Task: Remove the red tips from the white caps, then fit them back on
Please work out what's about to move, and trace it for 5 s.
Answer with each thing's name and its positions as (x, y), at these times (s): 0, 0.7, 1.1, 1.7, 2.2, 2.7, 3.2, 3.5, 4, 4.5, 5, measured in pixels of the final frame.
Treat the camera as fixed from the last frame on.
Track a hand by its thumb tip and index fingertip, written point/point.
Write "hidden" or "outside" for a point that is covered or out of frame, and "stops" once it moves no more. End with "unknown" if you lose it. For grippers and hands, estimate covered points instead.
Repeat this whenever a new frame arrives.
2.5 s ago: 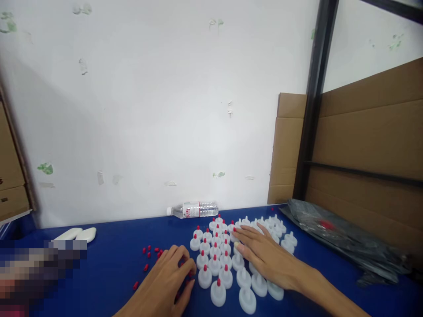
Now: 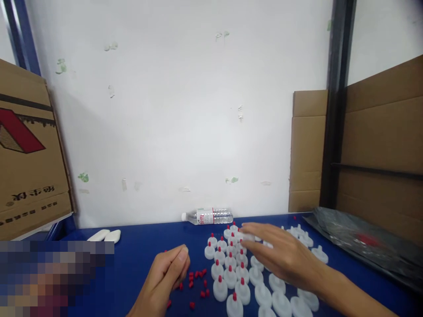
white plastic nozzle cap: (250, 238) (262, 237) hidden hidden hidden hidden hidden hidden hidden hidden hidden
white plastic nozzle cap: (249, 238) (249, 238) (253, 243) hidden hidden (231, 301) (259, 230) (252, 232) hidden hidden hidden
white plastic nozzle cap: (235, 307) (235, 307) (235, 307) (235, 307) (235, 307) (235, 307) (235, 307) (235, 307) (235, 307) (232, 293) (232, 301)
small red tip: (235, 297) (235, 297) (235, 297) (235, 297) (235, 297) (235, 297) (235, 297) (235, 297) (235, 297) (234, 293) (226, 312)
left hand: (187, 248)/(179, 280) (209, 295)/(215, 296) (201, 280)/(206, 286) (205, 281)/(210, 284) (211, 278)/(210, 275) (218, 300)/outside (197, 256)/(190, 281) (205, 284)/(211, 289) (205, 292)/(212, 292) (207, 281)/(215, 287) outside
right hand: (256, 248)/(241, 243) (254, 232)/(246, 226) (253, 241)/(249, 242) (250, 242)/(244, 237) (235, 285)/(227, 285) (230, 299)/outside (253, 227)/(246, 220) (252, 234)/(246, 235) (249, 235)/(244, 238) (236, 294)/(236, 295) (231, 305)/(222, 301)

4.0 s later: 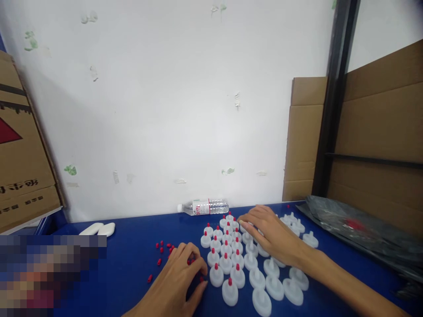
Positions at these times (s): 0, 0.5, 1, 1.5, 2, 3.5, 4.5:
white plastic nozzle cap: (230, 293) (226, 280) (226, 287) (230, 310) (224, 290) (234, 303) (234, 303)
white plastic nozzle cap: (238, 277) hidden hidden hidden hidden (232, 277) (221, 295)
small red tip: (230, 282) (229, 279) (220, 298) (213, 304) hidden hidden hidden
small red tip: (238, 267) hidden hidden hidden hidden hidden (215, 294)
left hand: (199, 280)/(207, 279) (201, 270)/(210, 275) (217, 306)/(202, 311) (220, 304)/(211, 310) (215, 296)/(203, 315) (204, 275)/(209, 291) (212, 291)/(211, 299)
right hand: (243, 224)/(238, 227) (230, 281)/(230, 281) (225, 292)/(217, 289) outside/(219, 299) (226, 303)/(219, 301) (230, 285)/(241, 286) (224, 309)/(224, 309)

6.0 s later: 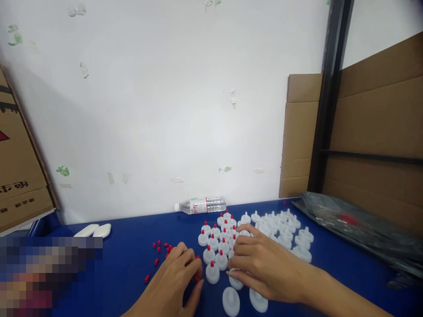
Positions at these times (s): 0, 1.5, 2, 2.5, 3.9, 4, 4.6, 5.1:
white plastic nozzle cap: (212, 273) (227, 291) (229, 259) (228, 253) (222, 279) stops
white plastic nozzle cap: hidden hidden hidden hidden (231, 249) (228, 242) (224, 286) (224, 287)
left hand: (197, 278)/(200, 284) (210, 287)/(214, 291) (199, 276)/(196, 299) (203, 285)/(210, 290) (198, 269)/(207, 269) (199, 269)/(209, 266) (206, 279)/(209, 289) (210, 280)/(206, 300)
right hand: (232, 273)/(238, 277) (221, 300)/(217, 281) (230, 263)/(221, 250) (230, 258)/(229, 258) (232, 250)/(228, 253) (232, 249)/(225, 251) (219, 294)/(213, 279) (223, 289)/(214, 285)

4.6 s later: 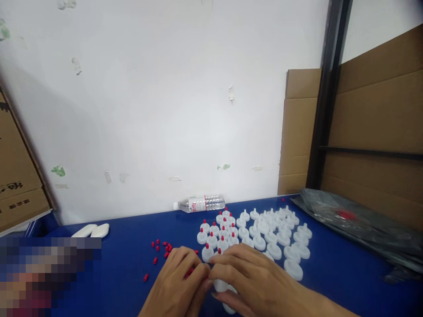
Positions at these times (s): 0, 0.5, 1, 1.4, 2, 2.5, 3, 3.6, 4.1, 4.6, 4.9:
white plastic nozzle cap: (222, 284) (223, 285) (241, 224) (236, 243) (232, 258) stops
white plastic nozzle cap: (233, 240) (233, 240) (233, 240) (233, 240) (233, 240) (234, 242) (227, 285) (218, 284) (232, 238) (232, 242) (232, 242)
small red tip: (233, 234) (233, 234) (233, 234) (233, 234) (233, 234) (224, 256) (212, 286) hidden hidden hidden hidden
left hand: (204, 277)/(208, 287) (208, 279)/(205, 299) (185, 244)/(176, 278) (193, 264)/(198, 271) (200, 276)/(205, 277) (199, 272)/(210, 262) (214, 288)/(207, 284) (209, 286)/outside (202, 275)/(209, 279) (199, 279)/(209, 281) (199, 278)/(210, 278)
right hand: (217, 292)/(211, 277) (221, 287)/(212, 283) (242, 229)/(234, 222) (232, 244)/(231, 243) (232, 252)/(235, 256) (232, 247)/(234, 249) (222, 291)/(224, 297) (227, 287)/(230, 301) (234, 238)/(227, 242) (239, 231)/(230, 233) (236, 235)/(228, 235)

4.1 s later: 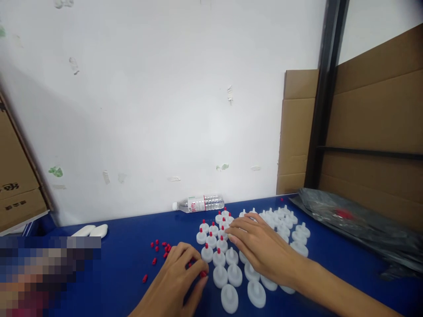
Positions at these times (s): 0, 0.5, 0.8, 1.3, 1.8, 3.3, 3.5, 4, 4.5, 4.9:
white plastic nozzle cap: (232, 230) (232, 230) (231, 230) (241, 243) (225, 288) (232, 230) (232, 231) (232, 231) (232, 231) hidden
left hand: (202, 275)/(209, 279) (199, 279)/(209, 280) (199, 278)/(209, 278) (201, 276)/(211, 270) (205, 278)/(207, 294) (200, 281)/(212, 273) (201, 282)/(212, 273) (201, 280)/(212, 267) (199, 276)/(222, 255) (203, 274)/(218, 246)
right hand: (233, 238)/(226, 242) (238, 231)/(229, 233) (236, 235)/(227, 234) (235, 254)/(228, 254) (224, 290)/(223, 303) (236, 238)/(225, 226) (235, 240)/(225, 228) (236, 240)/(227, 230) (235, 236)/(226, 229) (235, 235)/(230, 239)

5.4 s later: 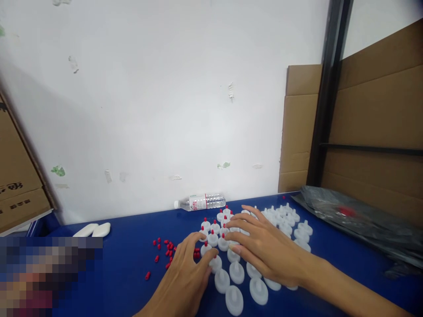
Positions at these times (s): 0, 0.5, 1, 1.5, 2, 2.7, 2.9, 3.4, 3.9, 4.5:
white plastic nozzle cap: (215, 262) (212, 257) (227, 275) (224, 263) (241, 241) (221, 251) (222, 253) (218, 256) (221, 259) hidden
white plastic nozzle cap: (206, 250) (206, 250) (206, 250) (206, 250) (206, 250) (206, 250) (206, 250) (206, 250) (215, 253) (225, 274)
left hand: (200, 263)/(217, 252) (202, 253)/(208, 257) (211, 280)/(215, 279) (208, 277)/(213, 285) (213, 273)/(216, 279) (198, 264)/(206, 272) (199, 262)/(206, 271) (198, 262)/(213, 238) (200, 253)/(213, 255) (210, 267)/(218, 268)
right hand: (235, 247)/(225, 243) outside/(223, 297) (220, 293)/(213, 256) (236, 255)/(218, 248) (235, 239)/(235, 241) (235, 250)/(220, 255) (236, 252)/(221, 259) (237, 256)/(218, 258) (229, 258)/(219, 249) (223, 293)/(220, 273)

